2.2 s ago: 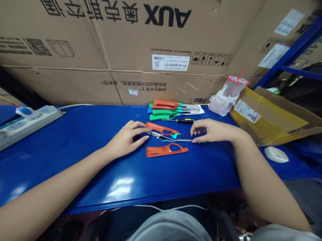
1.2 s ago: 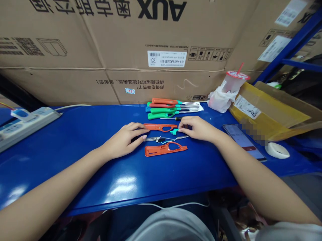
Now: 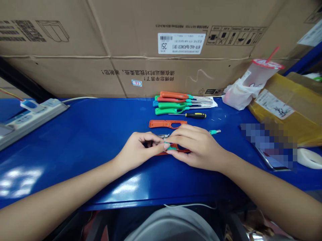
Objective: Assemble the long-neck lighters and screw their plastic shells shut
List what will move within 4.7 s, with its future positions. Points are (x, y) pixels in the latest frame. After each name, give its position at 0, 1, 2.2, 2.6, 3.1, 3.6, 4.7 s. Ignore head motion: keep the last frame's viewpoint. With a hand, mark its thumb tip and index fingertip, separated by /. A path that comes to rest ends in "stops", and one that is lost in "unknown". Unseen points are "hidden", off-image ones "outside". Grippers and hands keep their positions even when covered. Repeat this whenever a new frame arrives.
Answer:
lighter neck and fuel tank assembly: (176, 136) (185, 138) (191, 150) (190, 149) stops
small teal lighter trigger: (170, 147) (194, 130) stops
left hand: (170, 146)/(165, 150) (158, 137)/(157, 136) (161, 165)/(168, 160) (164, 158)/(169, 148) (162, 155)/(164, 151) (159, 155)/(163, 151) (169, 144)/(173, 144)
right hand: (170, 150)/(166, 148) (196, 132)/(194, 131) (201, 148)/(199, 151) (200, 145)/(196, 150) (198, 147)/(199, 155) (196, 147)/(195, 152) (194, 134)/(192, 130)

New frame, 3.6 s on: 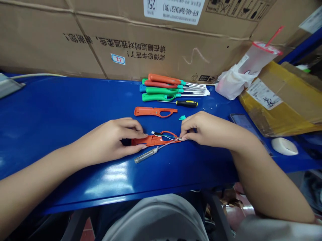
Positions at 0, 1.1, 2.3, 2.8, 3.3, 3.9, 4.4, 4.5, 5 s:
lighter neck and fuel tank assembly: (177, 141) (176, 139) (172, 140) (173, 140) (173, 140) (167, 142) (161, 145) (161, 145) (166, 143)
small teal lighter trigger: (182, 118) (182, 119) (172, 129) (176, 128) (174, 126) (168, 134) (164, 136) (163, 136) (163, 134)
left hand: (143, 146)/(148, 142) (155, 134)/(160, 134) (154, 135)/(160, 133) (154, 136)/(159, 135) (156, 138)/(160, 138) (155, 140)/(160, 138) (155, 138)/(160, 138) (155, 139)/(160, 138) (153, 136)/(161, 135)
right hand: (185, 137)/(183, 142) (183, 124)/(182, 120) (173, 134)/(173, 129) (177, 131)/(175, 128) (175, 128)/(173, 125) (168, 141)/(165, 138) (164, 143)/(160, 138) (164, 143)/(160, 138) (162, 140)/(162, 135)

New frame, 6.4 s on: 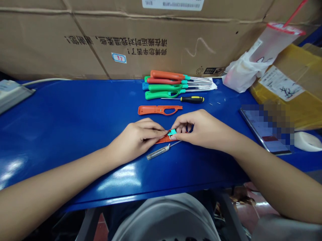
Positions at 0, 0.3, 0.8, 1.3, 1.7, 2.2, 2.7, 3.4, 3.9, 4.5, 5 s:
left hand: (162, 137)/(170, 136) (160, 136)/(168, 137) (160, 137)/(167, 137) (159, 137)/(167, 138) (160, 137)/(167, 137) (160, 137)/(168, 138) (160, 137)/(168, 137) (159, 138)/(166, 138) (160, 138)/(170, 132) (156, 137)/(168, 137) (152, 135)/(167, 137)
right hand: (173, 137)/(173, 134) (171, 129)/(172, 128) (182, 134)/(181, 139) (189, 137)/(186, 138) (189, 137)/(188, 140) (189, 139)/(187, 144) (184, 135)/(184, 142) (182, 136)/(185, 143) (180, 139)/(181, 139) (182, 137)/(189, 134) (197, 132)/(190, 137)

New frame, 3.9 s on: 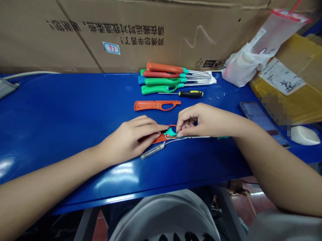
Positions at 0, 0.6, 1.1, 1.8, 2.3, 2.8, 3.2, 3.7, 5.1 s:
orange lighter shell half: (159, 138) (159, 136) (157, 133) (157, 133) (156, 135) (160, 134) (159, 130) (159, 131) (154, 134)
lighter neck and fuel tank assembly: (179, 139) (179, 137) (178, 133) (178, 131) (176, 134) (175, 134) (171, 135) (171, 137) (175, 132)
left hand: (157, 135)/(168, 128) (153, 134)/(166, 134) (149, 131)/(165, 133) (150, 131)/(164, 133) (150, 133)/(164, 134) (161, 152)/(158, 144) (159, 141)/(164, 139) (161, 136)/(165, 137) (150, 155)/(149, 154)
right hand: (179, 135)/(179, 135) (181, 133)/(188, 130) (196, 128)/(189, 133) (186, 129)/(183, 130) (180, 130)/(186, 133) (177, 135)/(176, 136) (173, 136)/(176, 139) (175, 136)/(177, 139) (180, 131)/(176, 131)

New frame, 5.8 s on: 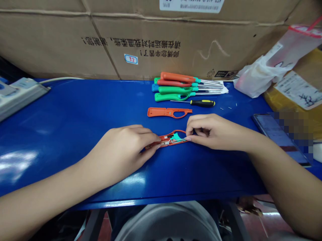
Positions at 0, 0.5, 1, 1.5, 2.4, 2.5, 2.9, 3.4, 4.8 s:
orange lighter shell half: (164, 139) (164, 140) (165, 140) (165, 140) (166, 139) (167, 139) (168, 138) (169, 138) (172, 140)
left hand: (158, 146)/(161, 144) (160, 146)/(162, 142) (162, 144)/(164, 145) (163, 145)/(166, 145) (167, 152)/(173, 145) (168, 152)/(172, 145) (167, 151)/(174, 144) (166, 149)/(175, 143) (162, 144)/(174, 134)
right hand: (187, 140)/(191, 141) (188, 140)/(190, 141) (189, 141)/(190, 143) (189, 141)/(188, 144) (191, 137)/(188, 140) (193, 136)/(188, 139) (193, 135)/(190, 137) (192, 136)/(193, 137) (182, 137)/(187, 132)

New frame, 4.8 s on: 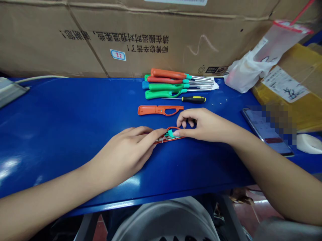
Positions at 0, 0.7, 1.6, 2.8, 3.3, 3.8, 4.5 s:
orange lighter shell half: (160, 110) (160, 110) (160, 110) (161, 112) (162, 123) (160, 131) (161, 133)
lighter neck and fuel tank assembly: (178, 137) (182, 134) (180, 136) (184, 135) (184, 135) (182, 136) (190, 134)
left hand: (153, 143)/(165, 132) (150, 138)/(156, 132) (147, 142)/(147, 142) (151, 118)/(145, 110) (150, 139)/(143, 124) (150, 141)/(150, 132) (151, 142)/(150, 133)
right hand: (173, 135)/(179, 130) (186, 132)/(189, 131) (185, 133)/(188, 131) (185, 110)/(178, 111) (189, 128)/(186, 128) (187, 134)/(186, 133) (189, 135)/(189, 137)

